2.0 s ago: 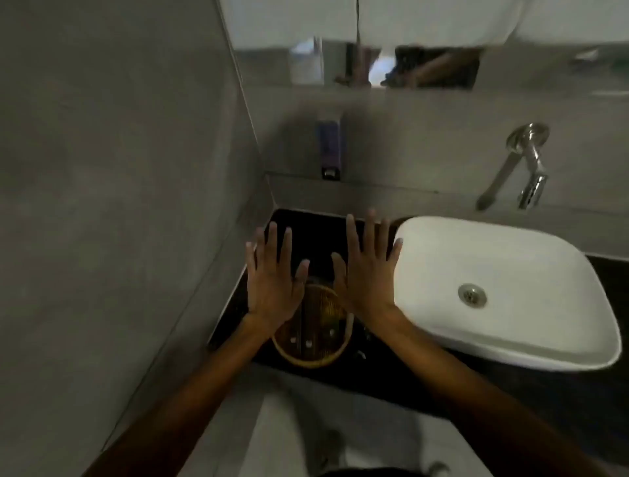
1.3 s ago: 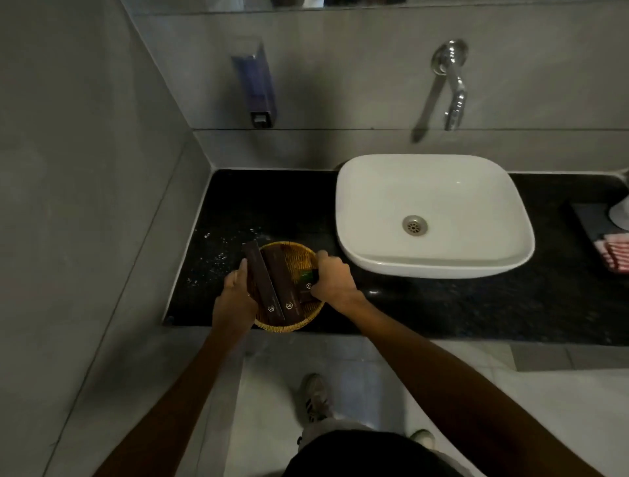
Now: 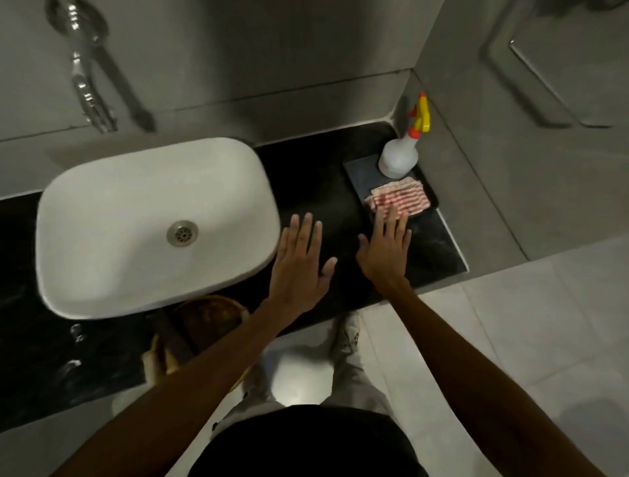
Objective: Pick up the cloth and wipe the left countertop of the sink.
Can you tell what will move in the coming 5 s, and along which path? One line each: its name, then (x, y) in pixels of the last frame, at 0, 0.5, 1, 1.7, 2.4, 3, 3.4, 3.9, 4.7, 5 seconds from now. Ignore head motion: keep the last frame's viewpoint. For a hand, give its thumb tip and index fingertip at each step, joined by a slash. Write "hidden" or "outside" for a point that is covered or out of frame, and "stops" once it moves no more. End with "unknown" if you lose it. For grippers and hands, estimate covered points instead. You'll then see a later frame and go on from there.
red and white checked cloth: (399, 198) (391, 204) (308, 153) (29, 352) (118, 335) (78, 279) outside outside outside outside
left hand: (332, 259)/(314, 225) (388, 212)/(381, 185) (289, 147)/(304, 150) outside (6, 372)/outside (7, 370)/outside (11, 368)/(0, 345) (7, 369)/outside outside outside
right hand: (361, 238)/(382, 210) (404, 190)/(411, 193) (309, 145)/(294, 136) outside (52, 340)/(107, 334) (24, 299)/(56, 269) outside outside (6, 295)/(20, 263) (4, 294)/(17, 262)

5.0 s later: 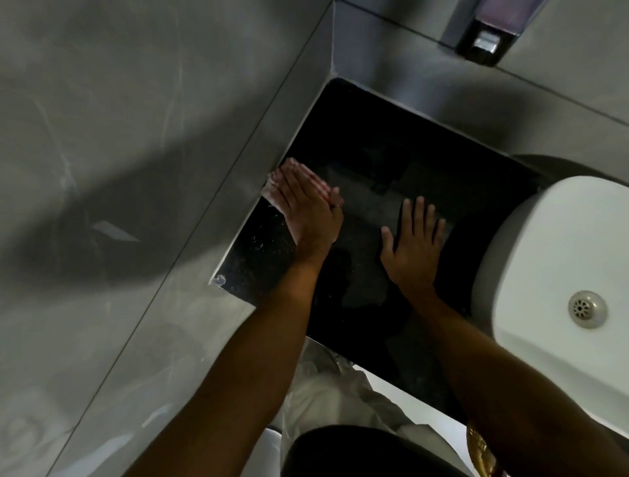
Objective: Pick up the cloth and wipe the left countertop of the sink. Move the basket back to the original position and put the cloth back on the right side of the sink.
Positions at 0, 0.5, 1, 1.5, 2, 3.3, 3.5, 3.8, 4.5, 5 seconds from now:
round wicker basket with toiletries: (484, 455) (484, 455) (484, 455) (484, 455) (484, 455) (484, 455) (484, 455) (484, 455) (458, 401) (352, 286)
red and white checked cloth: (298, 192) (272, 245) (249, 285) (233, 363) (340, 304) (390, 199) (380, 191) (386, 196) stops
left hand: (333, 192)/(289, 175) (301, 241)/(259, 232) (279, 292)/(251, 273) (240, 367)/(234, 346) (316, 264)/(338, 296) (314, 238)/(306, 211) (314, 238)/(306, 212) (385, 299)/(374, 253) (435, 389)/(423, 380) (320, 253)/(311, 245)
right hand: (390, 227)/(414, 202) (389, 228)/(413, 203) (390, 229)/(413, 205) (390, 258)/(398, 233) (355, 317)/(365, 298) (360, 174)/(408, 197) (358, 180)/(416, 187) (434, 339)/(493, 312) (521, 460)/(519, 432) (390, 313)/(408, 286)

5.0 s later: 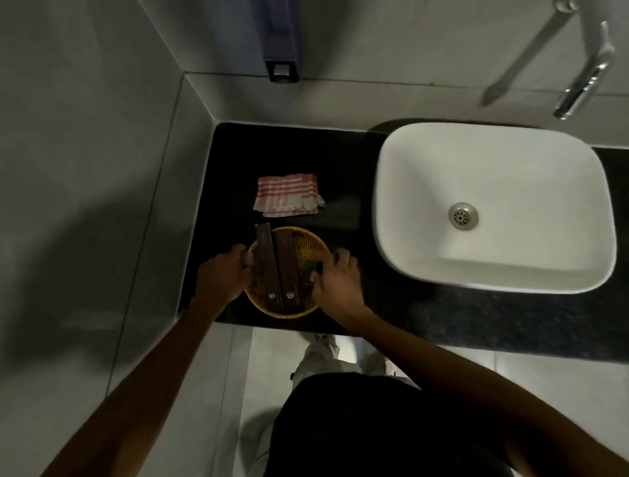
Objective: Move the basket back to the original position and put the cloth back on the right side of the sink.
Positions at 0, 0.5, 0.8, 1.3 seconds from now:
red and white checked cloth: (288, 195) (290, 195) (325, 186) outside
left hand: (248, 255)/(242, 254) (289, 189)/(281, 191) (307, 189)/(309, 181) outside
right hand: (316, 277)/(323, 253) (294, 179)/(302, 182) (334, 181)/(334, 178) outside

